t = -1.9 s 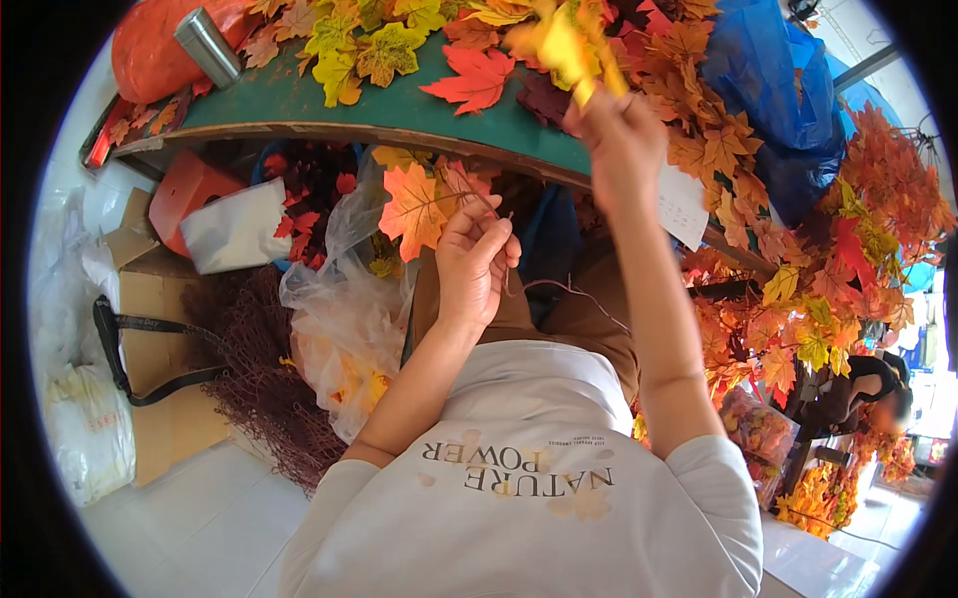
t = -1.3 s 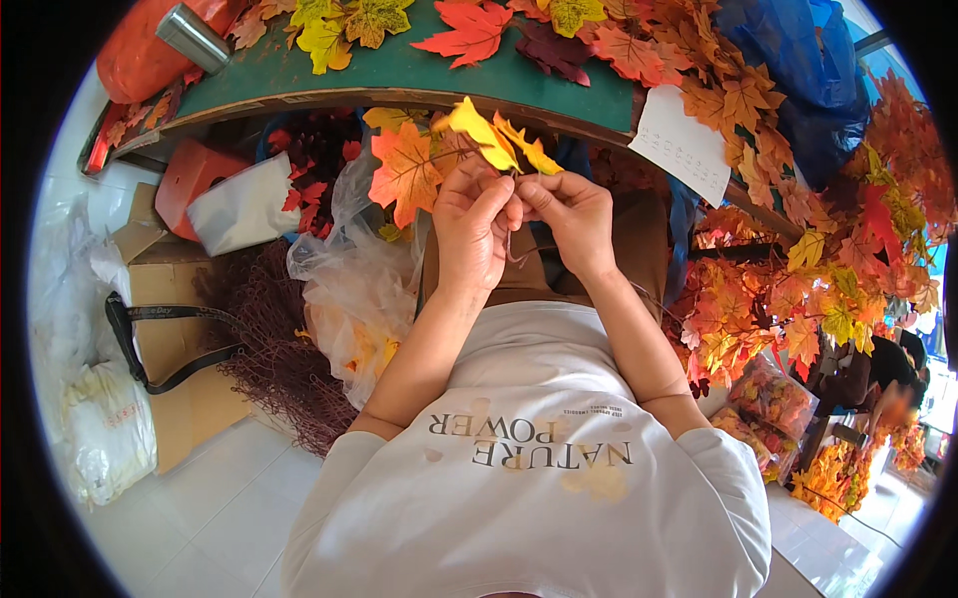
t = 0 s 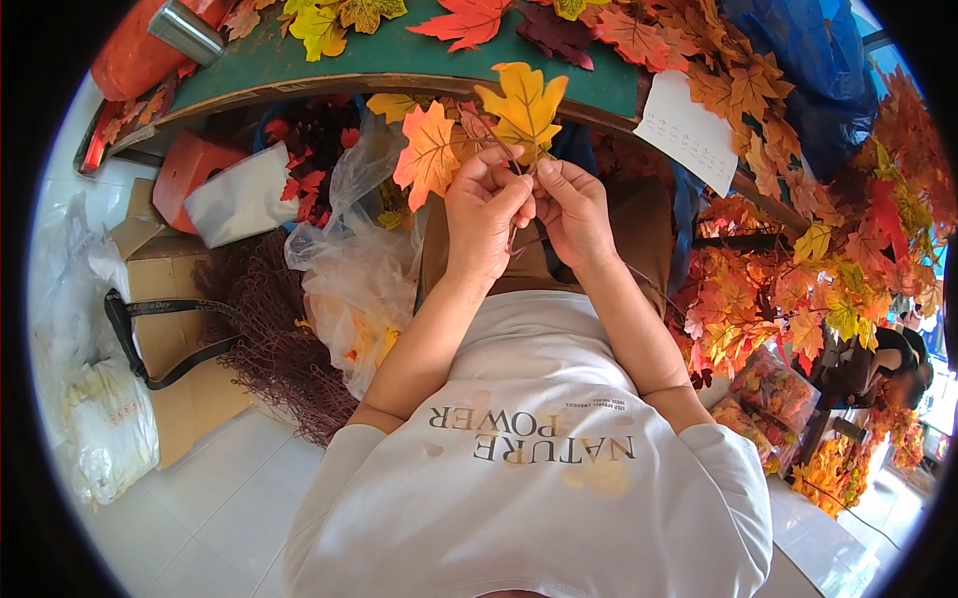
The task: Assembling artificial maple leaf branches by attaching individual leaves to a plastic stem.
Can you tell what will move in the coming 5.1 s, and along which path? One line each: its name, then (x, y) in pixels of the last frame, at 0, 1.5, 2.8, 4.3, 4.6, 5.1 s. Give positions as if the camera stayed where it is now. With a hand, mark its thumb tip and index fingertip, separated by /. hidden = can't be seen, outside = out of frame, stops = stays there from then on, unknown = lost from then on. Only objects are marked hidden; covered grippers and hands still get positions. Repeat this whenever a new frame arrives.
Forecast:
brown plastic stem with maple leaves: (479, 149) (498, 145) (507, 154) (518, 178) (500, 186) (536, 169)
yellow leaf pair: (524, 111) (523, 115) (558, 127) (541, 175) (531, 171) (579, 162)
pale orange leaf pair: hidden hidden (801, 186) (806, 186) (801, 182) (863, 149)
left hand: (530, 178)/(521, 153) (535, 179)/(533, 157) (541, 179)/(545, 157) (507, 203)/(511, 190) (502, 210)/(505, 196) (548, 208)/(555, 186)
right hand: (546, 164)/(536, 176) (547, 168)/(539, 173) (555, 178)/(551, 182) (813, 161)/(812, 154) (826, 139)/(824, 132) (870, 162)/(866, 148)

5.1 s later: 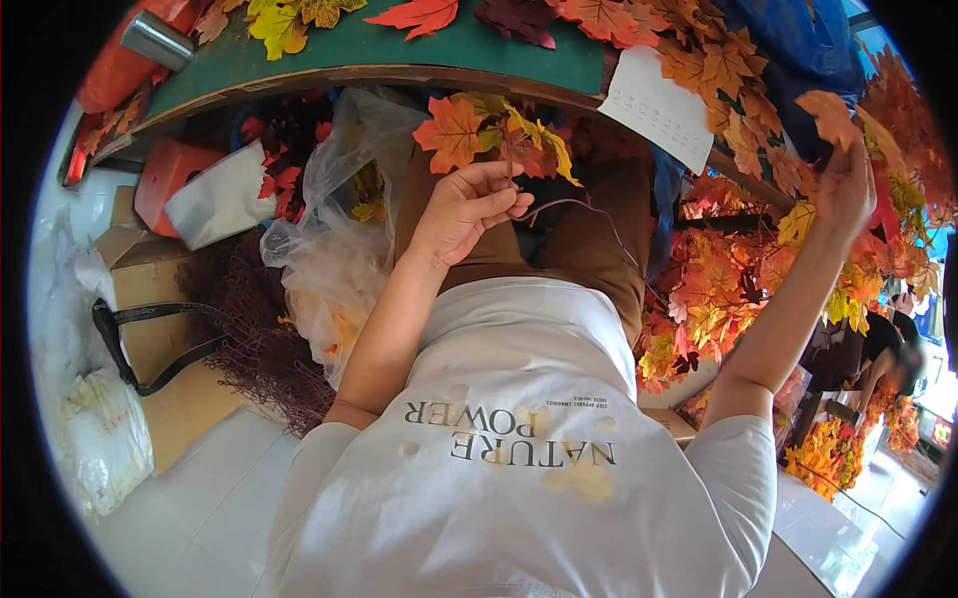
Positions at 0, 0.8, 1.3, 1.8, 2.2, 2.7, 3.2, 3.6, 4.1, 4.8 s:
brown plastic stem with maple leaves: (497, 152) (476, 151) (478, 153) (477, 155) (475, 152) (476, 150) (510, 166) (504, 172) (504, 178) (517, 181)
yellow leaf pair: (542, 144) (498, 112) (500, 116) (502, 113) (502, 115) hidden hidden hidden hidden hidden
pale orange leaf pair: (850, 126) (541, 152) (540, 154) (535, 160) (538, 165) (527, 141) (554, 150) (541, 162) (541, 169) (545, 159)
left hand: (510, 192)/(518, 169) (518, 182)/(515, 159) (520, 184)/(511, 164) (519, 183)/(511, 163) (517, 186)/(510, 167) (491, 159)/(498, 137) (540, 184)/(553, 180) (537, 177)/(541, 159) (562, 208)/(574, 176) (561, 186)/(570, 165)
right hand: (858, 139)/(854, 125) (551, 163)/(550, 159) (548, 164)/(543, 163) (537, 178)/(533, 172) (535, 181)/(526, 179) (554, 196)/(544, 182) (554, 189)/(558, 158) (578, 225)/(573, 213) (619, 263)/(616, 254) (605, 226)/(586, 234)

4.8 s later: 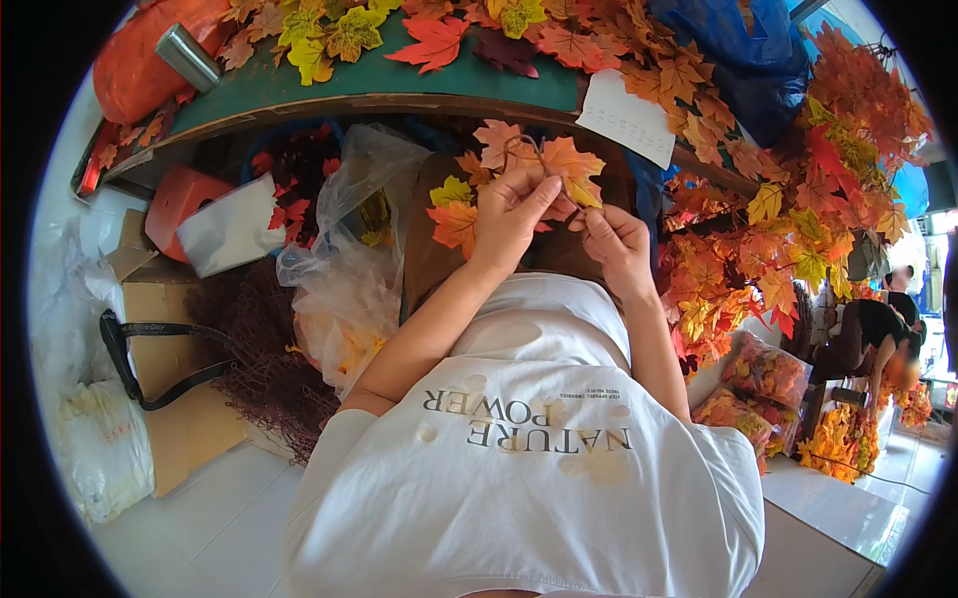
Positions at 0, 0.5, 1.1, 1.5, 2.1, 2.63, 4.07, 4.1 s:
brown plastic stem with maple leaves: (516, 182) (436, 156) (457, 164) (460, 172) (461, 181) (472, 180) (448, 171) (444, 170)
pale orange leaf pair: (539, 152) (420, 119) (454, 139) (470, 128) (472, 144) (446, 139) (405, 135) (397, 139)
red-orange leaf pair: hidden hidden (580, 35) (595, 31) (623, 12) (545, 137) (497, 133) (491, 126)
left hand: (552, 180)/(558, 165) (453, 165)/(470, 150) (481, 159)/(484, 153) (510, 164)/(514, 150) (523, 175)/(523, 162) (527, 178)/(523, 157) (465, 153)/(476, 152) (453, 151)/(466, 152)
right hand: (591, 213)/(576, 224) (503, 220)/(491, 227) (579, 10)/(586, 13) (597, 10)/(601, 15) (624, 41)/(619, 39) (554, 156)/(553, 147) (530, 123)/(524, 117) (535, 106)/(527, 102)

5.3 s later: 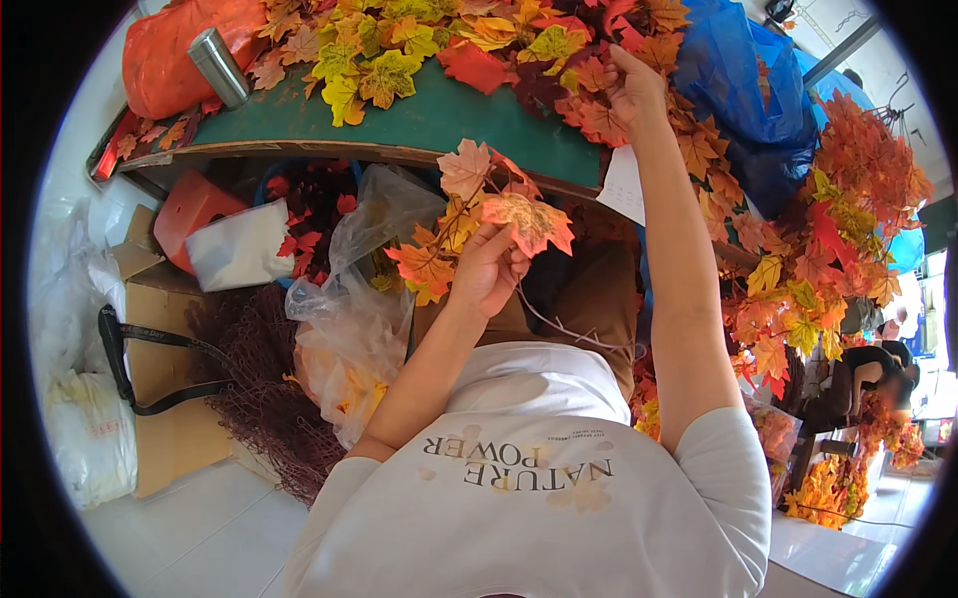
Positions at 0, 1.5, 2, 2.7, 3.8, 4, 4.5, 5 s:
brown plastic stem with maple leaves: (482, 227) (516, 244) (542, 249) (553, 256) (560, 252) (556, 249) (545, 255) (521, 244)
pale orange leaf pair: (465, 169) (463, 219) (518, 194) (533, 196) (544, 193) (534, 193) (531, 206) (481, 188)
red-orange leaf pair: (527, 220) (523, 179) (565, 193) (580, 197) (599, 220) (580, 206) (584, 217) (525, 185)
red and burgundy leaf pair: (614, 37) (606, 271) (642, 254) (614, 277) (616, 286) (617, 282) (611, 279) (589, 249)
left hand: (512, 224)/(512, 222) (553, 265)/(564, 244) (578, 284)/(580, 255) (586, 294)/(591, 257) (576, 295)/(592, 259) (570, 295)/(585, 260) (569, 294)/(584, 265) (565, 279)/(571, 255)
right hand: (614, 46)/(611, 47) (607, 290)/(600, 284) (628, 271)/(625, 268) (600, 288)/(596, 277) (591, 291)/(582, 291) (586, 291)/(580, 301) (578, 294)/(571, 291) (580, 266)/(579, 258)

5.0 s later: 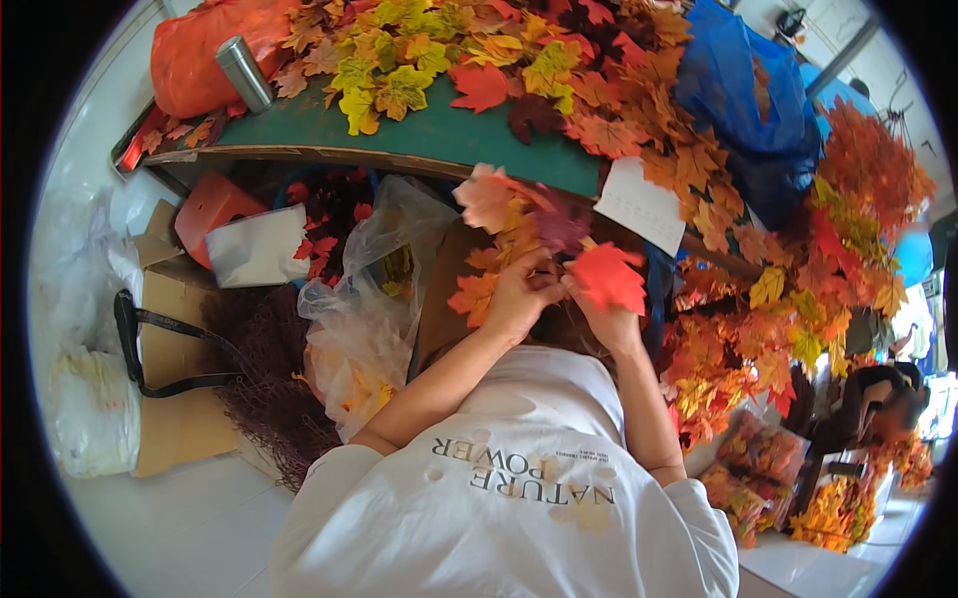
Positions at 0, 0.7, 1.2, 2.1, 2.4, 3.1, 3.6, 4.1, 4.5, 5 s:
brown plastic stem with maple leaves: (521, 251) (491, 236) (502, 227) (548, 241) (545, 241) (546, 240) (551, 238) stops
pale orange leaf pair: (485, 197) (446, 213) (461, 211) (505, 220) (479, 214) (492, 212) (497, 208) (507, 206) stops
red-orange leaf pair: (527, 194) (511, 178) (530, 170) (578, 208) (586, 197) (593, 197) (600, 201) (612, 211) stops
red and burgundy leaf pair: (587, 257) (465, 238) (474, 227) (510, 248) (525, 243) (528, 245) (532, 244) (539, 248) stops
yellow-green leaf pair: (552, 72) (545, 69) (665, 84) (622, 248) (611, 260) (609, 260) stops
left hand: (564, 286)/(570, 262) (509, 240)/(520, 225) (527, 244)/(541, 228) (578, 284)/(581, 250) (582, 291)/(578, 239) (580, 295)/(578, 243) (578, 295)/(578, 248) stops
right hand: (577, 273)/(576, 265) (541, 84)/(557, 81) (630, 61)/(629, 56) (610, 277)/(606, 275) (603, 280)/(597, 279) (596, 285)/(593, 280) (588, 292)/(587, 286) stops

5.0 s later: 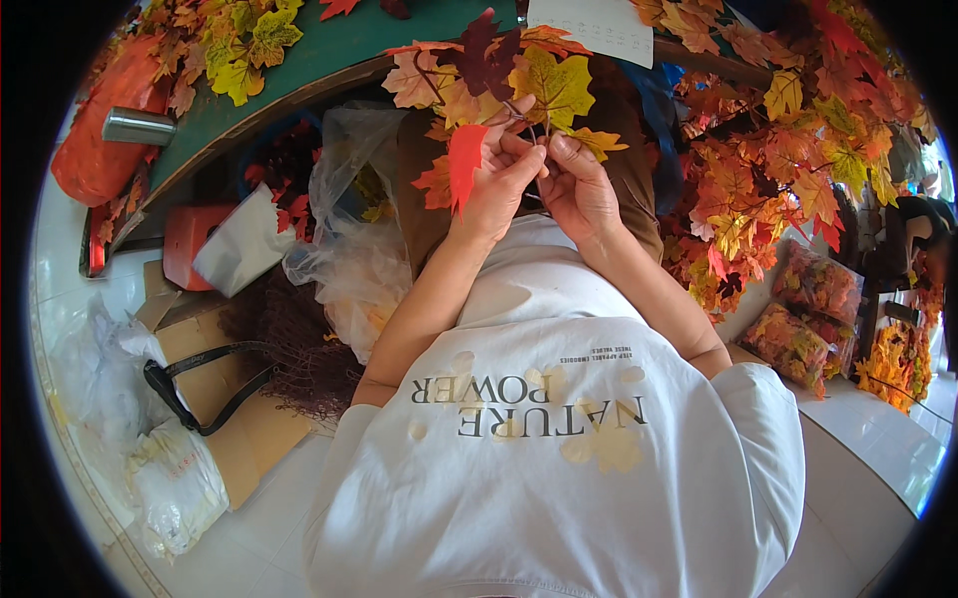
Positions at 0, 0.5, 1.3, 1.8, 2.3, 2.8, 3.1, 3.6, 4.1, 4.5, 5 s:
brown plastic stem with maple leaves: (491, 99) (491, 98) (498, 102) (500, 101) (504, 104) (471, 112) (393, 114) (449, 111) (439, 131) (436, 118) (441, 119)
pale orange leaf pair: (415, 79) (417, 80) (423, 77) (427, 76) (437, 74) hidden hidden hidden hidden hidden hidden
red-orange leaf pair: (548, 39) (547, 37) (550, 46) (551, 49) (523, 61) (495, 75) (315, 84) hidden hidden hidden hidden
red and burgundy leaf pair: (474, 109) (473, 109) (477, 110) (479, 110) (480, 112) (438, 126) (370, 169) (437, 128) hidden hidden hidden
yellow-green leaf pair: (564, 103) (564, 102) (568, 112) (570, 113) (573, 115) (574, 128) (429, 63) (383, 92) (366, 111) (371, 111) (379, 106)
left hand: (545, 150)/(529, 99) (543, 150)/(527, 100) (546, 152)/(530, 104) (548, 154)/(532, 106) (554, 153)/(542, 109) (525, 138)/(530, 134) (419, 98)/(425, 97) (494, 115)/(510, 106) (445, 121)/(448, 112) (448, 113)/(454, 103) (456, 115)/(460, 105)
right hand: (561, 138)/(556, 139) (565, 137)/(556, 136) (562, 140)/(549, 136) (560, 144)/(551, 141) (560, 149)/(553, 143) (537, 152)/(535, 141) (547, 162)/(537, 156) (547, 141)/(528, 112) (480, 12)/(472, 3) outside outside

